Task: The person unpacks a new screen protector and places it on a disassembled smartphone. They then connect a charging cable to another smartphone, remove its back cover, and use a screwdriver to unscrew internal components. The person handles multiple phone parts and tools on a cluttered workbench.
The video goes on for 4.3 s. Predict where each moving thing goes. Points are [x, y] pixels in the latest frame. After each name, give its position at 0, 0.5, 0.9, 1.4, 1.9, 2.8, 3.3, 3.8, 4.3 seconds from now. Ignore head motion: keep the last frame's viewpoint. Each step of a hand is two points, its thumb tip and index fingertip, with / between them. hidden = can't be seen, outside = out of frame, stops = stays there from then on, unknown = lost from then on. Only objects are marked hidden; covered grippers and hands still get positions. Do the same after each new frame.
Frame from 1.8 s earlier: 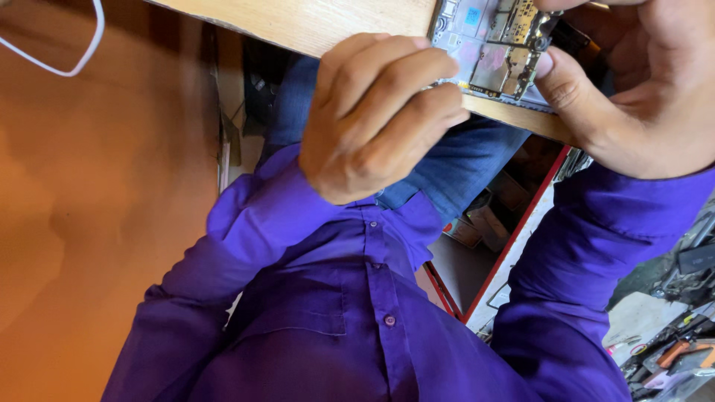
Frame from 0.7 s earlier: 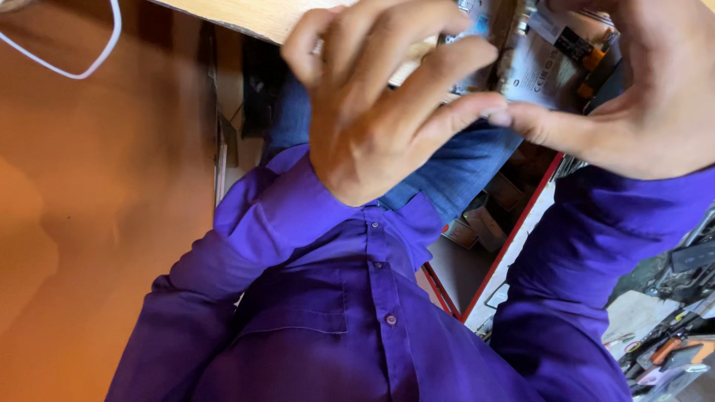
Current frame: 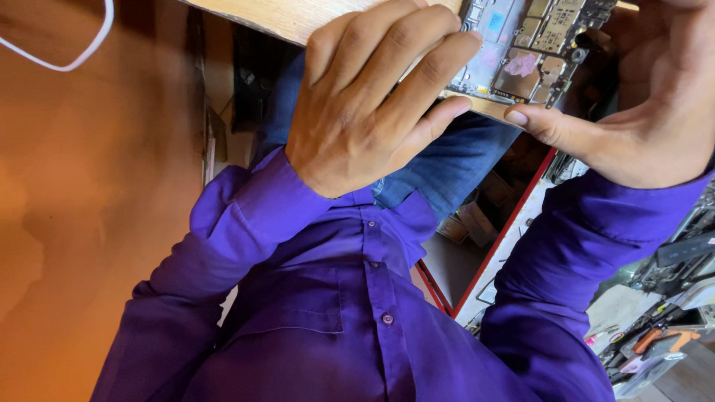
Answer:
phone motherboard: [550, 45] [548, 44] [547, 42] [479, 42] [480, 49] [484, 49] [487, 47] [487, 42] [490, 41]
left hand: [433, 112]/[460, 48] [434, 111]/[463, 48] [414, 113]/[435, 26] [422, 103]/[433, 44] [424, 102]/[435, 43] [426, 100]/[449, 51] [430, 97]/[447, 56] [429, 99]/[449, 61] [429, 98]/[457, 54]
right hand: [524, 120]/outside [523, 119]/outside [517, 113]/outside [492, 106]/[543, 8] [506, 88]/[552, 29] [534, 62]/[569, 59] [532, 71]/[564, 64] [537, 71]/[565, 65] [538, 76]/[562, 67]

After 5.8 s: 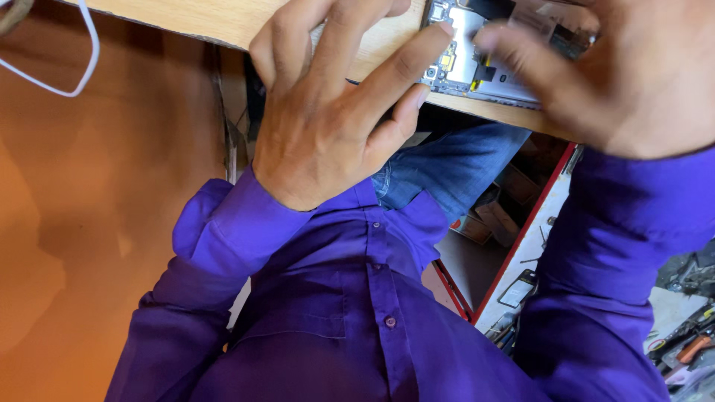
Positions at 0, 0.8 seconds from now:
right hand: [534, 53]/[548, 37] [550, 57]/[560, 40]

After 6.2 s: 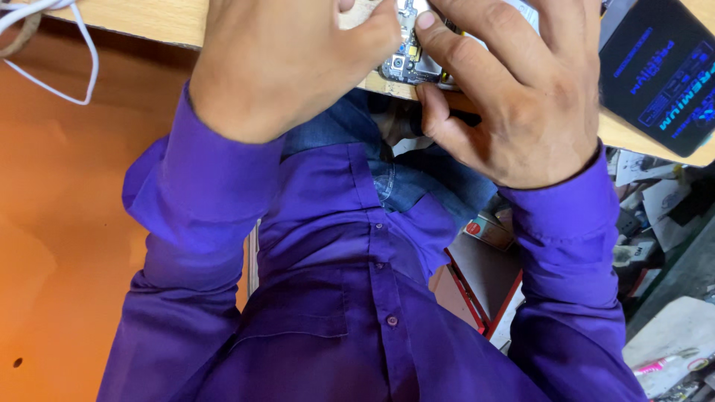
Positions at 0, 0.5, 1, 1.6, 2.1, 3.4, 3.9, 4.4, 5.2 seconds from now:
open smartphone chassis with battery: [475, 39] [483, 45] [492, 40] [486, 44] [497, 49] [482, 48] [476, 38] [460, 29] [460, 24]
phone motherboard: [413, 36] [418, 39] [426, 37] [422, 40] [431, 43] hidden [409, 22] stops
black replacement phone screen with blue lettering: [659, 73] [659, 73] [659, 73] [659, 73] [659, 73] [670, 58] [611, 70] [612, 51] [621, 58]
right hand: [467, 98]/[451, 50] [464, 107]/[455, 54] [457, 111]/[455, 50] [457, 109]/[450, 47] [458, 109]/[452, 51] [587, 111]/[660, 22] [540, 105]/[579, 21] [500, 47]/[478, 23] [500, 60]/[457, 25]

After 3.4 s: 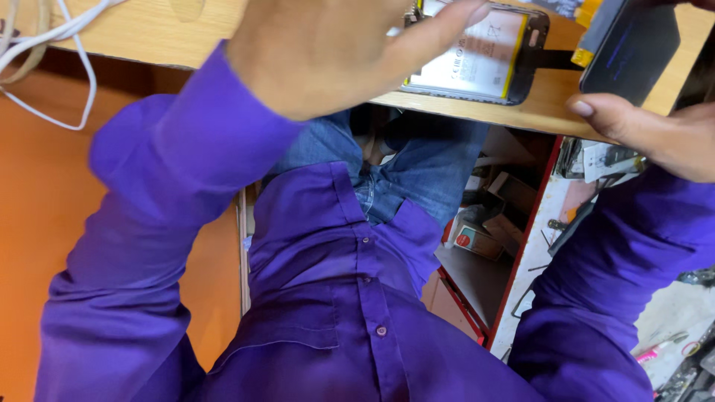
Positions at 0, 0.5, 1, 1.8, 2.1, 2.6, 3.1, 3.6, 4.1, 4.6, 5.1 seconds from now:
open smartphone chassis with battery: [464, 50] [459, 40] [443, 33] [442, 29] [440, 31] [439, 30] [441, 31] [440, 35] [439, 36] [444, 37] [447, 49]
black replacement phone screen with blue lettering: [631, 47] [580, 62] [582, 45] [596, 55] [597, 58] [595, 63] stops
left hand: [458, 29]/[414, 15] [389, 48]/[410, 19] [372, 73]/outside [377, 76]/[385, 18] [376, 77]/[384, 20] [375, 82]/[388, 20] [371, 76]/[379, 22] [375, 79]/[378, 26] [375, 80]/[380, 28] [373, 80]/[388, 25] [370, 118]/[386, 68]
right hand: [564, 101]/[619, 17] [521, 99]/[547, 20] [479, 48]/[458, 28] [480, 60]/[438, 31] [483, 63]/[440, 31] [464, 58]/[443, 46] [478, 56]/[439, 33] [475, 52]/[432, 15] [484, 60]/[439, 19] [459, 64]/[442, 18] [422, 123]/[422, 111]

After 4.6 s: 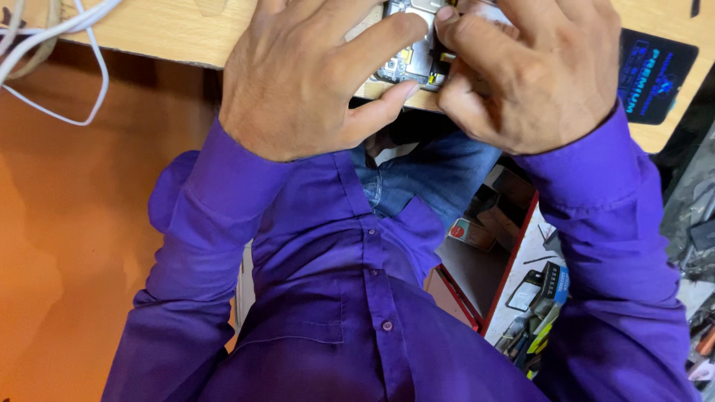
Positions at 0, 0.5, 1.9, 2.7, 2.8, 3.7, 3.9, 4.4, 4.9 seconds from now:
open smartphone chassis with battery: [460, 47] [462, 55] [455, 54] [448, 46] [449, 44] [446, 43] [453, 41] stops
left hand: [384, 88]/[403, 33] [380, 125]/[398, 76] [382, 78]/[396, 70] [387, 74]/[400, 68] [386, 74]/[400, 65] [396, 100]/[395, 70] [402, 99]/[398, 71] [396, 105]/[392, 72] [399, 104]/[394, 71]
right hand: [474, 73]/[459, 27] [432, 128]/[434, 119] [424, 109]/[433, 94] [418, 104]/[422, 98] [419, 104]/[423, 98] [438, 111]/[441, 92] [446, 111]/[451, 91] [450, 118]/[455, 98] [453, 117]/[459, 97]

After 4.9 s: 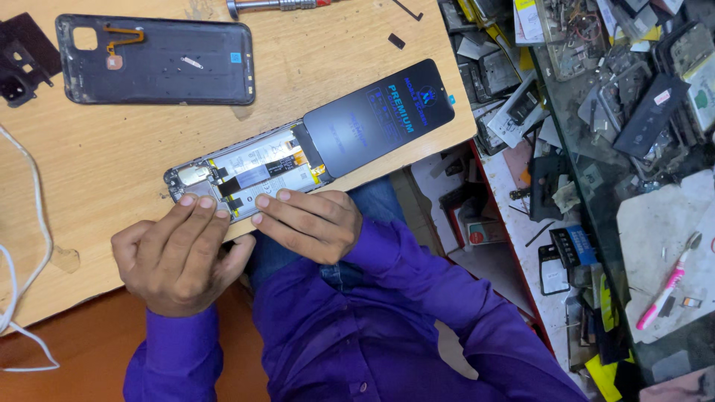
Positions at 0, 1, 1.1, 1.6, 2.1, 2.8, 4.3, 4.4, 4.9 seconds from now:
open smartphone chassis with battery: [247, 172] [249, 179] [248, 180] [250, 182] [248, 181] [247, 177] [257, 221] [251, 222] [197, 189]
phone motherboard: [197, 190] [197, 190] [197, 190] [197, 190] [197, 190] [197, 190] [202, 236] [197, 237] [136, 195]
black replacement phone screen with blue lettering: [379, 118] [379, 118] [379, 118] [379, 118] [379, 118] [379, 118] [400, 135] [390, 129] [358, 99]
left hand: [246, 227]/[222, 213] [238, 223]/[224, 219] [239, 224]/[224, 218] [240, 224]/[223, 222] [242, 225]/[223, 223] [240, 225]/[220, 219] [261, 261]/[228, 269] [256, 259]/[223, 268] [210, 225]/[170, 228]
right hand: [275, 222]/[258, 216] [274, 227]/[257, 224] [274, 227]/[257, 225] [276, 233]/[259, 229] [279, 230]/[261, 227] [273, 225]/[256, 222] [378, 199]/[358, 132] [370, 192]/[349, 126] [342, 171]/[318, 111]

